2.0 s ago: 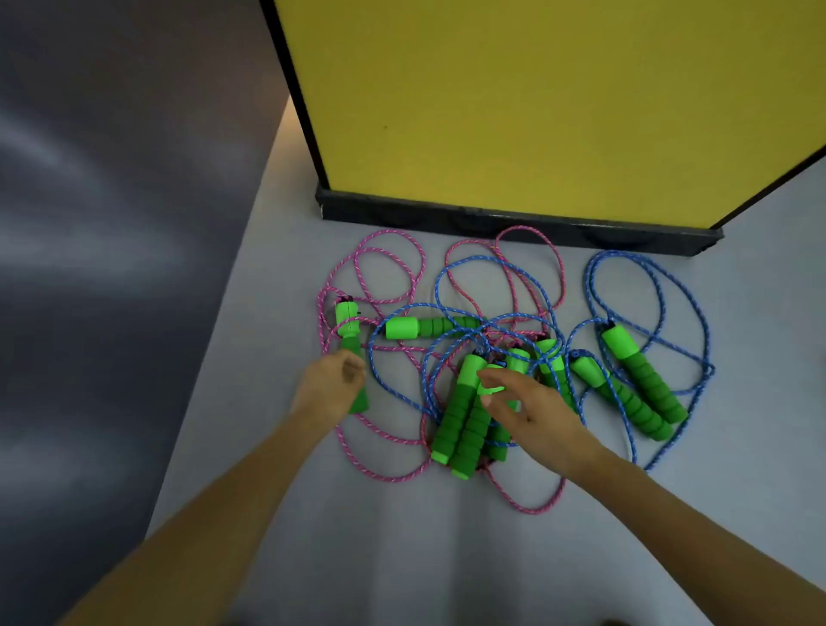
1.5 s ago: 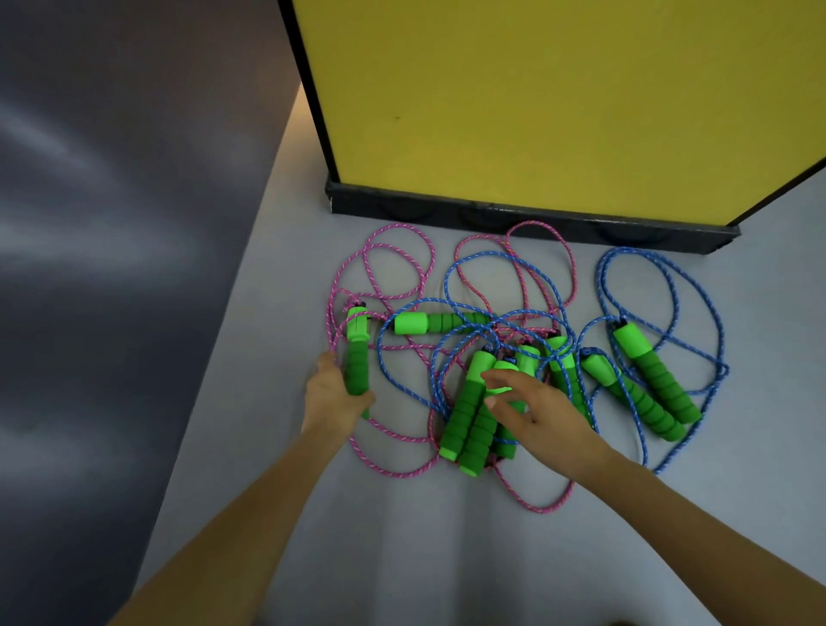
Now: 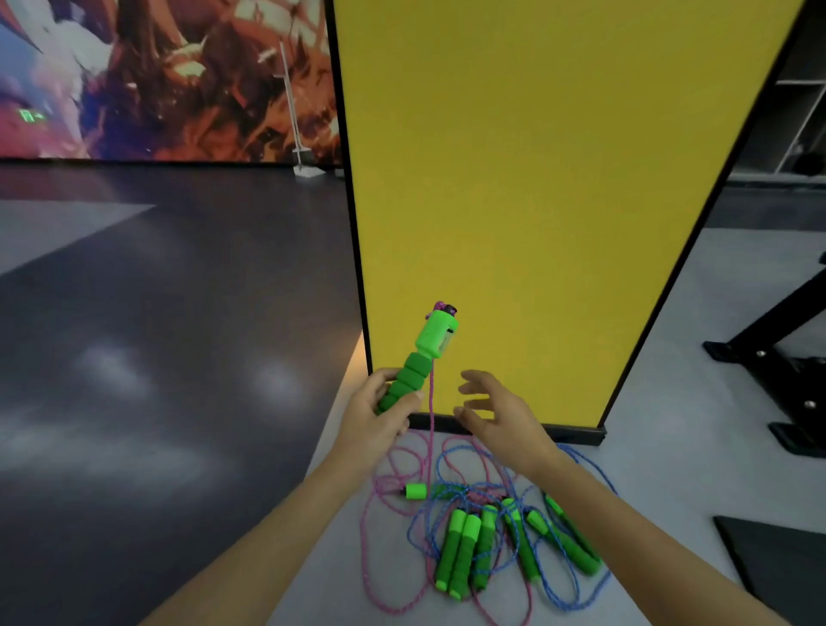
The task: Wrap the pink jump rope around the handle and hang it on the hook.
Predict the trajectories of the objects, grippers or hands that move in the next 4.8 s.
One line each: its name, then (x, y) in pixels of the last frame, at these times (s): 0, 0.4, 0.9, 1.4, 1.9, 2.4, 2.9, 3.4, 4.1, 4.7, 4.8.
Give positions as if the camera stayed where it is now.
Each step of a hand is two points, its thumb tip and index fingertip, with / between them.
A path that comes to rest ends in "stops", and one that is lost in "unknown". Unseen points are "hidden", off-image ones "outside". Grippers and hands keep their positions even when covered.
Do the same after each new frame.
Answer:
pink jump rope with green handles: (419, 363) (469, 270) (499, 189) (478, 309) (512, 337) (509, 358) (512, 360) (510, 363) (502, 394) (503, 389) (505, 388)
left hand: (419, 396)/(417, 385) (474, 303)/(475, 289) (517, 221)/(522, 211) (505, 338)/(505, 326) (539, 380)/(549, 367) (542, 394)/(550, 398) (544, 395)/(553, 390) (537, 401)/(549, 403) (533, 425)/(535, 444) (536, 422)/(543, 430) (538, 420)/(544, 429)
right hand: (455, 405)/(460, 367) (452, 305)/(458, 260) (489, 451)/(482, 469) (513, 313)/(504, 324) (576, 159)/(566, 171) (599, 169)/(570, 199) (536, 369)/(532, 386) (569, 268)/(560, 280) (575, 260)/(553, 268) (534, 380)/(534, 393) (546, 346)/(540, 356)

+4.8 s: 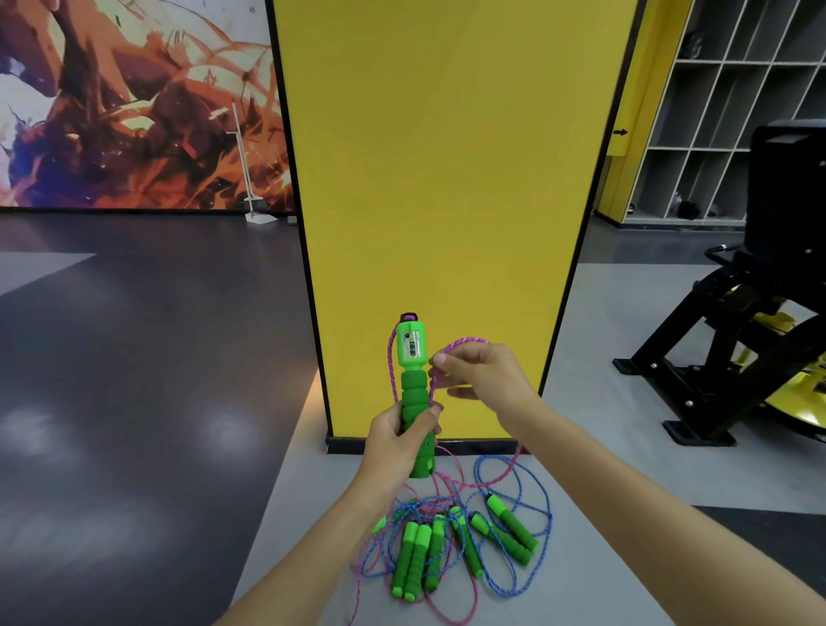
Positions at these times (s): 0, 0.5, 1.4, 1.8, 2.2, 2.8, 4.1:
pink jump rope with green handles: (414, 388) (414, 401) (411, 403) (413, 415) (418, 412) (414, 406) (408, 426)
left hand: (435, 407)/(440, 413) (435, 423)/(434, 432) (432, 424)/(433, 429) (430, 440)/(437, 440) (438, 435)/(439, 440) (436, 427)/(432, 441) (431, 447)/(429, 457)
right hand: (435, 358)/(432, 365) (491, 199)/(484, 206) (429, 402)/(428, 422) (453, 331)/(452, 336) (482, 221)/(479, 229) (439, 369)/(437, 364) (482, 240)/(475, 247)

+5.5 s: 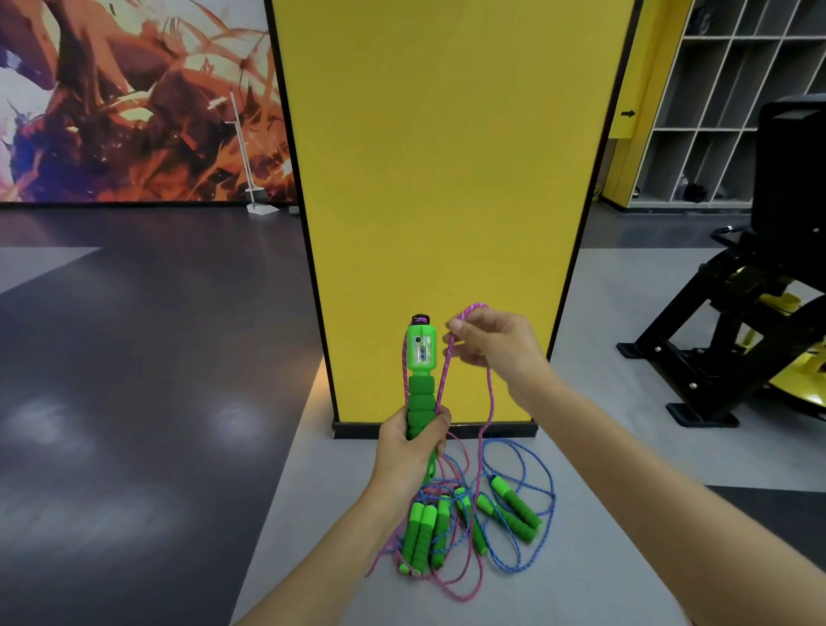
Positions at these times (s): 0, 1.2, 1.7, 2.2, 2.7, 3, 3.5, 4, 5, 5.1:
pink jump rope with green handles: (421, 394) (413, 391) (411, 394) (409, 396) (407, 400) (407, 396) (406, 397) (401, 409) (412, 399) (412, 405)
left hand: (447, 412)/(445, 419) (433, 411)/(441, 410) (436, 411)/(432, 430) (434, 414)/(430, 429) (432, 419)/(429, 435) (430, 416)/(432, 427) (433, 416)/(430, 434) (429, 426)/(427, 447) (436, 417)/(436, 429) (436, 425)/(436, 439)
right hand: (450, 325)/(449, 333) (429, 401)/(422, 407) (448, 312)/(444, 318) (481, 171)/(475, 178) (446, 317)/(441, 314) (426, 403)/(419, 408) (440, 315)/(437, 322) (459, 175)/(453, 181) (428, 389)/(429, 399) (436, 362)/(437, 370)

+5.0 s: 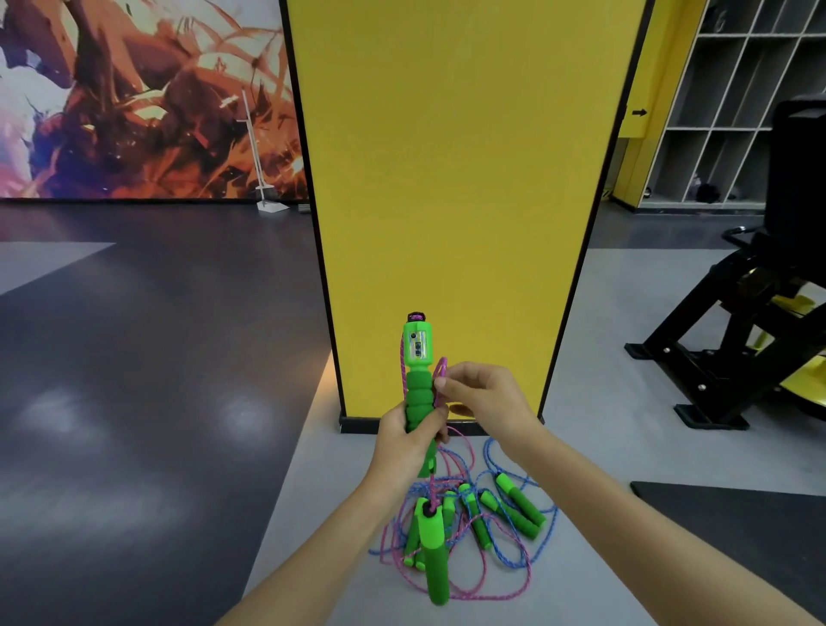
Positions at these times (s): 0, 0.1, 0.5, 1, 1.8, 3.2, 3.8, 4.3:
pink jump rope with green handles: (419, 390) (419, 396) (414, 391) (422, 394) (438, 437) (438, 438) (402, 409) (401, 404)
left hand: (442, 409)/(443, 420) (443, 416)/(442, 430) (439, 405)/(436, 422) (451, 397)/(453, 416) (451, 451)/(460, 457) (443, 503)/(438, 499) (405, 461)/(400, 456) (413, 458)/(404, 451)
right hand: (435, 381)/(436, 390) (444, 354)/(444, 362) (467, 273)/(466, 279) (424, 500)/(416, 464) (437, 381)/(433, 383) (512, 351)/(480, 376) (448, 413)/(457, 432) (452, 417)/(468, 414)

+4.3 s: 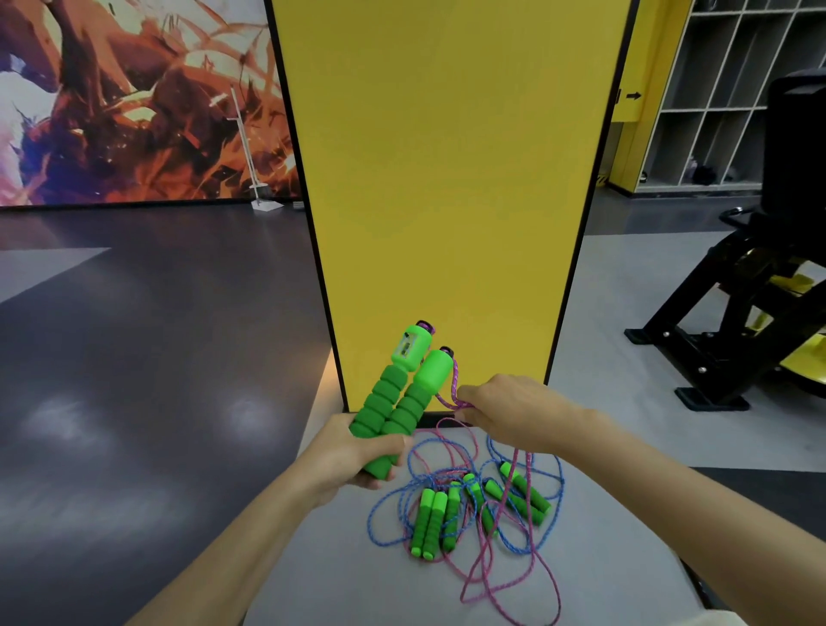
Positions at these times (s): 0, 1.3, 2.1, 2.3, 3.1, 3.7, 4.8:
pink jump rope with green handles: (401, 396) (434, 446) (401, 403) (411, 410) (439, 425) (442, 424) (430, 422)
left hand: (415, 449)/(406, 443) (402, 505)/(405, 487) (398, 453)/(386, 448) (401, 462)/(390, 452) (410, 472)/(393, 452) (421, 484)/(411, 458) (408, 469)/(396, 455)
right hand: (453, 407)/(468, 404) (452, 371)/(465, 396) (459, 412)/(467, 441) (460, 409)/(476, 433) (436, 365)/(480, 372) (467, 391)/(473, 409) (454, 395)/(482, 393)

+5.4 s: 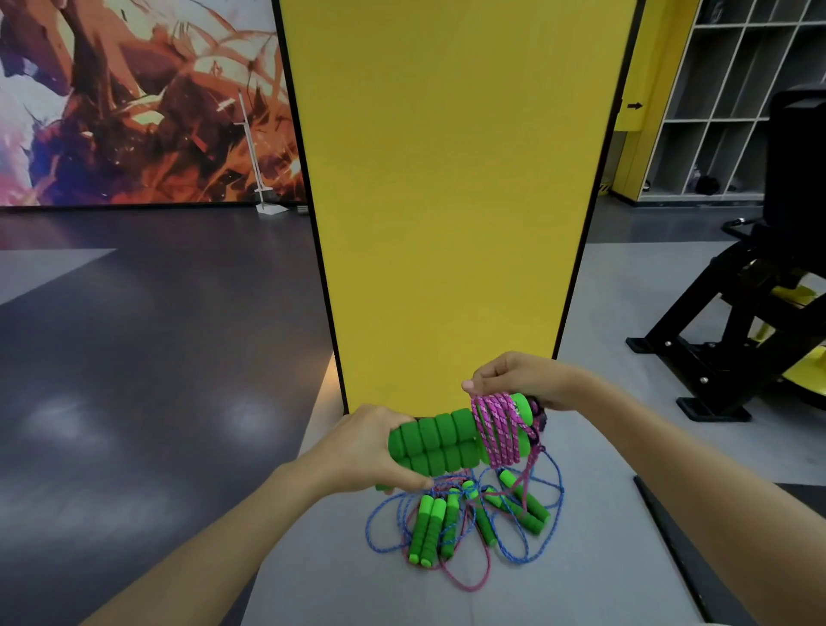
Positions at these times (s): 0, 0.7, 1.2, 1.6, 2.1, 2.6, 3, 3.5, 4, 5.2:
pink jump rope with green handles: (458, 439) (436, 394) (423, 398) (439, 424) (457, 439) (447, 387) (423, 383) (433, 413) (467, 445) (433, 395)
left hand: (433, 484)/(424, 464) (435, 455)/(426, 446) (417, 445)/(402, 439) (416, 461)/(389, 445) (430, 482)/(412, 463) (436, 446)/(429, 438) (429, 429)/(416, 428) (417, 448)/(386, 434) (437, 478)/(412, 450) (420, 438)/(399, 434)
right hand: (462, 386)/(491, 404) (470, 402)/(473, 420) (463, 398)/(476, 432) (440, 374)/(469, 382) (446, 392)/(477, 411) (465, 396)/(484, 407) (463, 407)/(471, 440) (445, 396)/(478, 403) (441, 395)/(475, 415) (453, 410)/(479, 440)

